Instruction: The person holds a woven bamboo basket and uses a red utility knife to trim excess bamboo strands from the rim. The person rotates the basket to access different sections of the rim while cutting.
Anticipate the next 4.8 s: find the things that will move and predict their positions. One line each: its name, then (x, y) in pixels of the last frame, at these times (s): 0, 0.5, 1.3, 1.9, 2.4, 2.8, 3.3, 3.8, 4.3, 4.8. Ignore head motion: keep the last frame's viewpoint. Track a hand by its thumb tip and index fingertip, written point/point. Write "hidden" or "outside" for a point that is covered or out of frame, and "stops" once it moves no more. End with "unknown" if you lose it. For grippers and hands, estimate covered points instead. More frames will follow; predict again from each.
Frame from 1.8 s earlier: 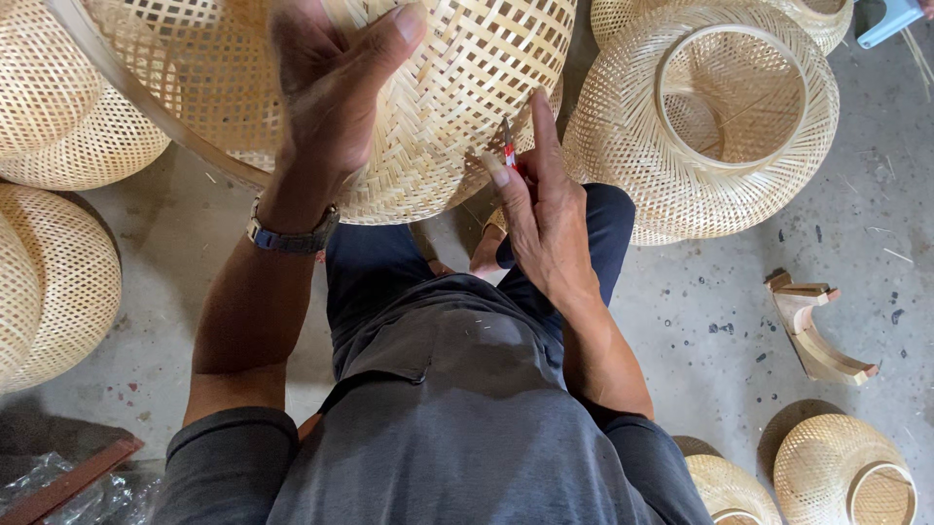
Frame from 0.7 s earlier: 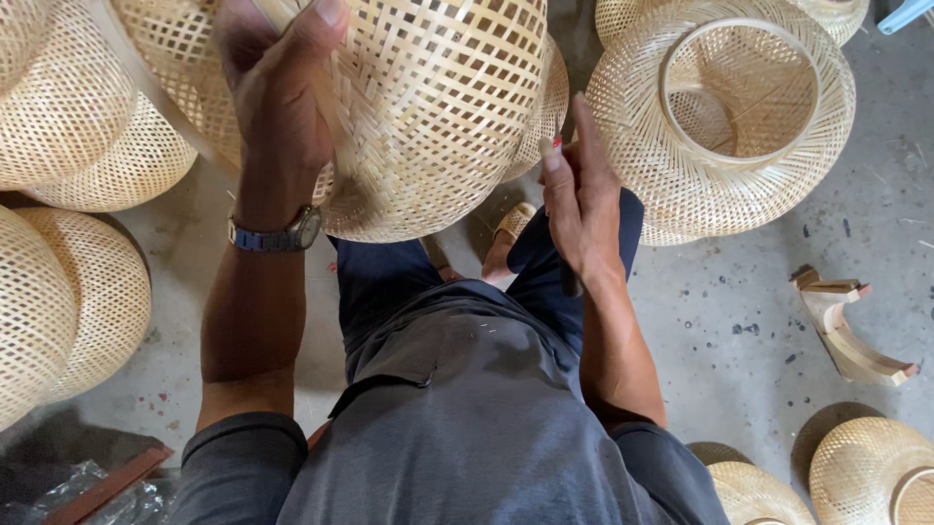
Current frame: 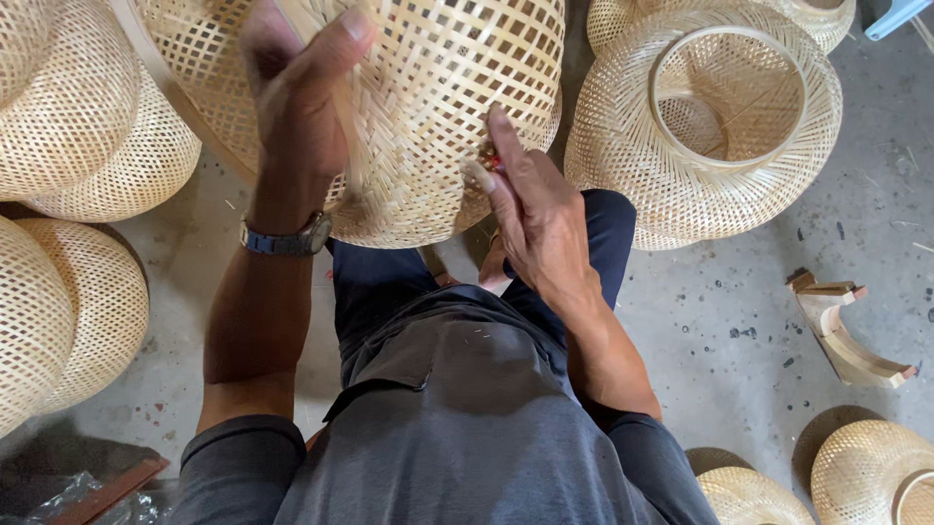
woven bamboo basket: (372, 88) (326, 98) (334, 108) (324, 112) (328, 114) (378, 116) (349, 96) (325, 82) (318, 87) (291, 94)
red utility knife: (493, 165) (561, 148) (540, 181) (537, 198) (594, 182) (596, 184) (577, 291) (522, 171) (517, 152) (522, 134)
left hand: (349, 40)/(341, 54) (409, 94)/(400, 62) (386, 22)/(397, 23) (395, 75)/(413, 39) (431, 124)/(435, 82) (359, 56)/(390, 14) (416, 30)/(416, 41) (450, 37)/outside (457, 52)/outside (452, 56)/(333, 5)
right hand: (486, 178)/(509, 115) (512, 138)/(567, 74) (482, 182)/(539, 115) (480, 210)/(533, 137) (545, 178)/(606, 116) (517, 196)/(609, 107) (577, 176)/(587, 133) (511, 182)/(565, 109) (502, 162)/(562, 81) (528, 140)/(536, 93)

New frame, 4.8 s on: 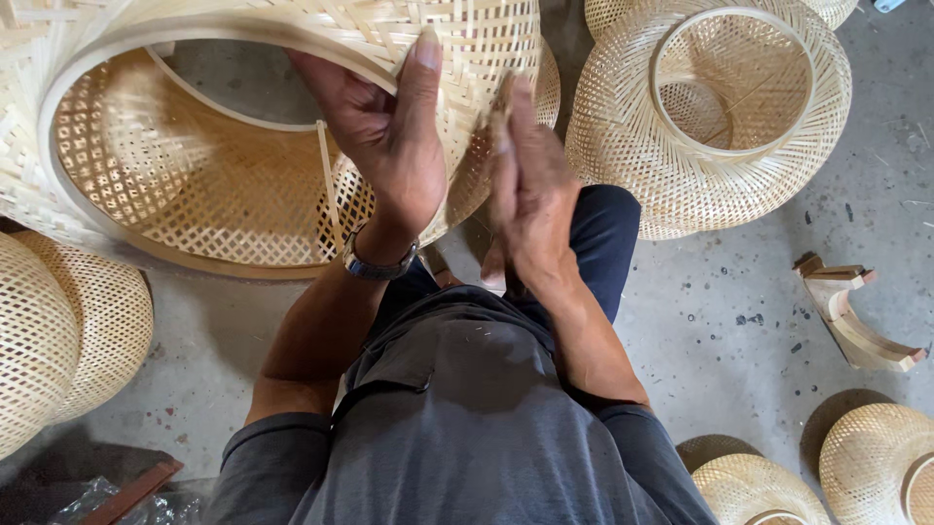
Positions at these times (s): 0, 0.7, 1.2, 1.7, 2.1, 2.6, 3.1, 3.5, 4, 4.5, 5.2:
woven bamboo basket: (255, 102) (294, 110) (292, 117) (292, 118) (282, 112) (263, 119) (244, 126) (243, 133) (245, 136) (248, 135) (283, 131)
red utility knife: (501, 131) (512, 141) (693, 169) (585, 211) (545, 249) (528, 233) (485, 165) (456, 177) (526, 183) (517, 172) (527, 162)
left hand: (420, 55)/(294, 7) (392, 53)/(365, 7) (409, 51)/(404, 50) (385, 71)/(379, 33) (381, 70)/outside (400, 93)/(322, 12) (356, 78)/(288, 25) (393, 113)/(288, 33) (342, 58)/(281, 15) (332, 42)/(321, 50) (407, 91)/(354, 18)
right hand: (507, 136)/(512, 89) (499, 169)/(493, 77) (505, 161)/(454, 110) (597, 75)/(603, 24) (523, 142)/(538, 90) (519, 125)/(525, 82) (476, 170)/(489, 123) (449, 187)/(454, 155) (492, 176)/(514, 138) (503, 169)/(512, 140) (518, 162)/(505, 146)

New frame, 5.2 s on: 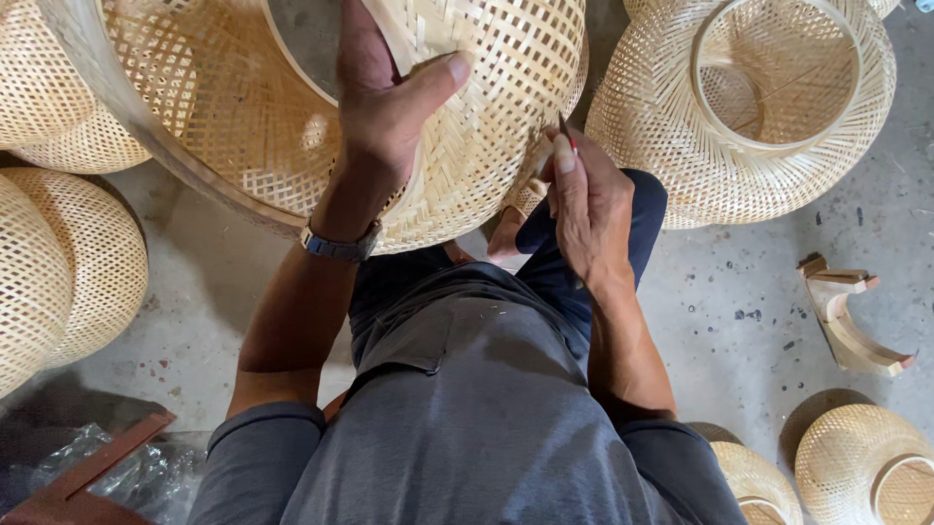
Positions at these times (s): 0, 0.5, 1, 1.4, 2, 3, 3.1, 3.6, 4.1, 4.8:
woven bamboo basket: (321, 88) (303, 82) (315, 84) (329, 83) (308, 71) (319, 79) (319, 79) (319, 77) (321, 77) (313, 73)
red utility knife: (571, 147) (534, 134) (569, 132) (581, 141) (557, 141) (527, 152) (527, 151) (529, 153) (532, 154) (525, 157)
left hand: (458, 56)/outside (465, 39)/outside (464, 48)/outside (446, 19)/outside (446, 33)/outside (476, 80)/outside (475, 82)/outside (476, 85)/(404, 2) (477, 89)/(415, 15) (470, 91)/(410, 23)
right hand: (562, 146)/(547, 127) (526, 140)/(531, 125) (559, 134)/(539, 130) (574, 142)/(557, 134) (554, 152)/(557, 128) (530, 166)/(537, 141) (530, 165)/(536, 139) (533, 168)/(538, 141) (535, 172)/(542, 144) (521, 174)/(534, 140)

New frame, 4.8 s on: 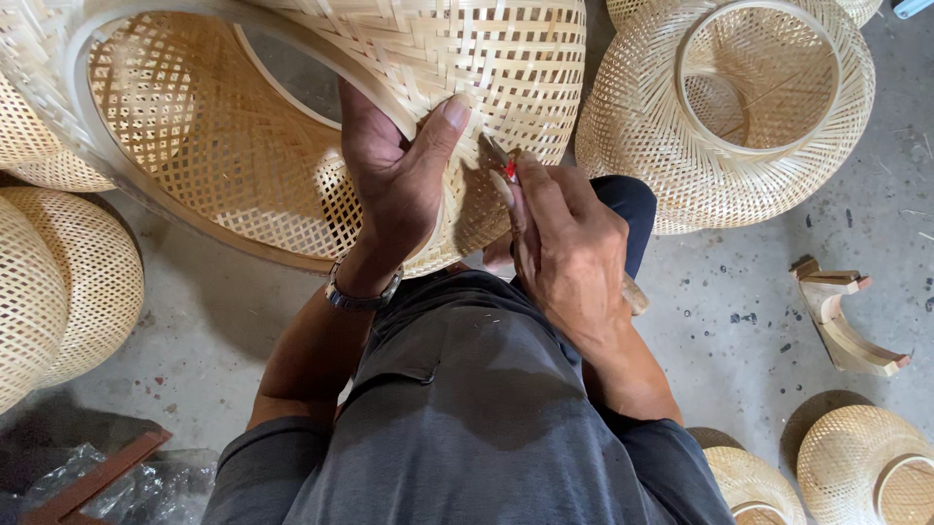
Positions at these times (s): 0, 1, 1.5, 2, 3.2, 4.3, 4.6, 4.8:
woven bamboo basket: (299, 95) (302, 95) (300, 97) (301, 102) (306, 100) (309, 97) (318, 102) (322, 104)
red utility knife: (511, 171) (515, 159) (528, 170) (532, 164) (525, 174) (513, 174) stops
left hand: (456, 107)/(393, 43) (466, 113)/(411, 51) (460, 107)/(417, 55) (458, 111)/(414, 54) (464, 120)/(441, 77) (462, 124)/(440, 100) (462, 122)/(441, 91) (463, 122)/(440, 92)
right hand: (508, 187)/(519, 153) (518, 172)/(526, 144) (522, 180)/(544, 137) (517, 182)/(522, 100) (522, 190)/(530, 162) (512, 199)/(527, 154) stops

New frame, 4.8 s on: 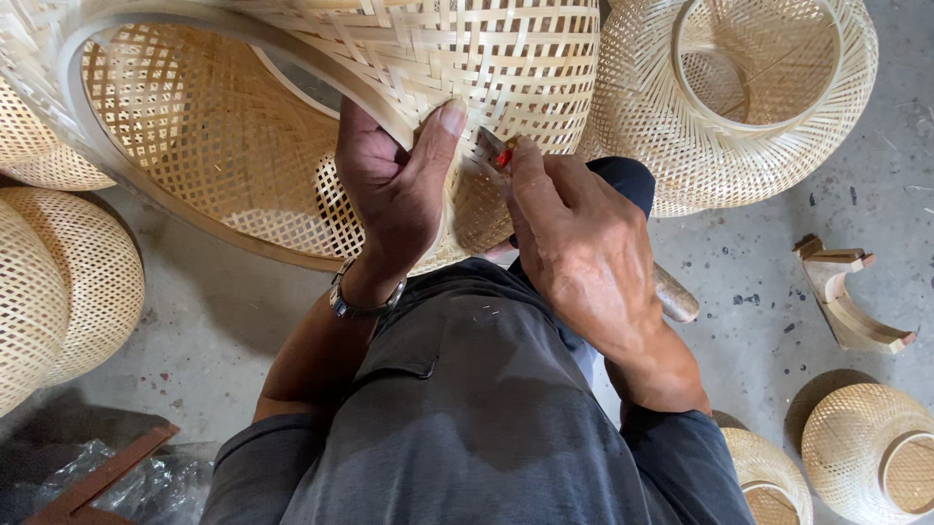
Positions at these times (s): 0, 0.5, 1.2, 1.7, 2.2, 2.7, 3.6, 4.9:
red utility knife: (505, 157) (508, 151) (552, 182) (553, 219) (539, 231) (538, 211) (520, 199) (509, 179)
left hand: (451, 110)/(424, 79) (451, 112)/(424, 83) (462, 152)/(409, 95) (466, 163)/(416, 105) (463, 170)/(409, 119) (467, 171)/(410, 104) (456, 159)/(400, 102) (467, 149)/(411, 101)
right hand: (512, 188)/(518, 140) (516, 184)/(521, 138) (536, 184)/(546, 154) (491, 215)/(500, 156) (491, 222)/(489, 162) (500, 207)/(500, 160) (518, 213)/(527, 178) (513, 200)/(530, 152)

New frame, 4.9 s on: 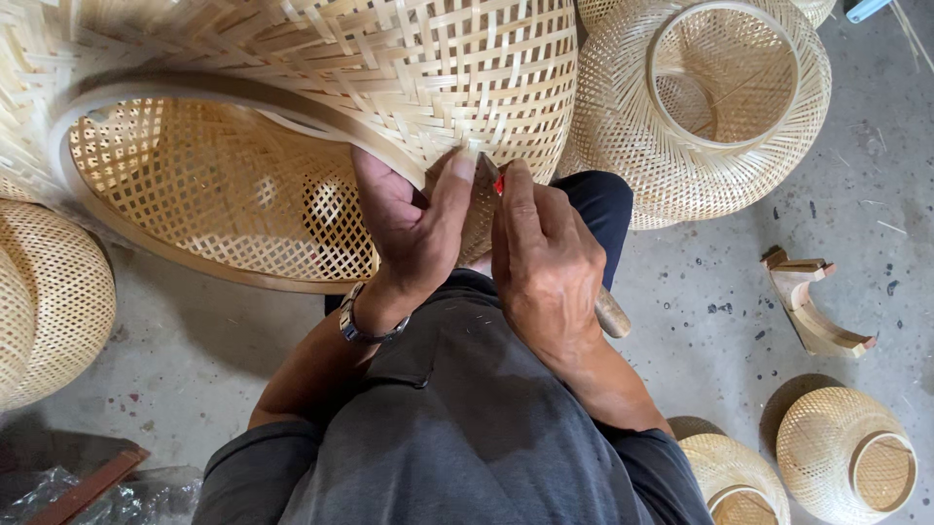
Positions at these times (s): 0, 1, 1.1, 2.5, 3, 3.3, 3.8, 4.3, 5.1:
woven bamboo basket: (277, 109) (274, 74) (277, 80) (238, 102) (251, 101) (269, 103) (313, 117) (299, 88) (285, 113)
red utility knife: (499, 185) (508, 197) (501, 193) (486, 182) (499, 160) (499, 177) (525, 171) (514, 145) (525, 171)
left hand: (458, 156)/(403, 110) (471, 142)/(428, 101) (469, 144)/(426, 101) (429, 133)/(384, 100) (420, 134)/(377, 98) (403, 131)/(350, 76) (399, 101)/(394, 59) (423, 64)/(402, 17) (414, 77)/outside
right hand: (503, 206)/(520, 158) (491, 203)/(505, 147) (488, 203)/(496, 146) (477, 202)/(488, 172) (497, 171)/(492, 167) (498, 188)/(495, 175) (533, 184)/(519, 176) (523, 163)/(505, 166) (523, 186)/(529, 156)

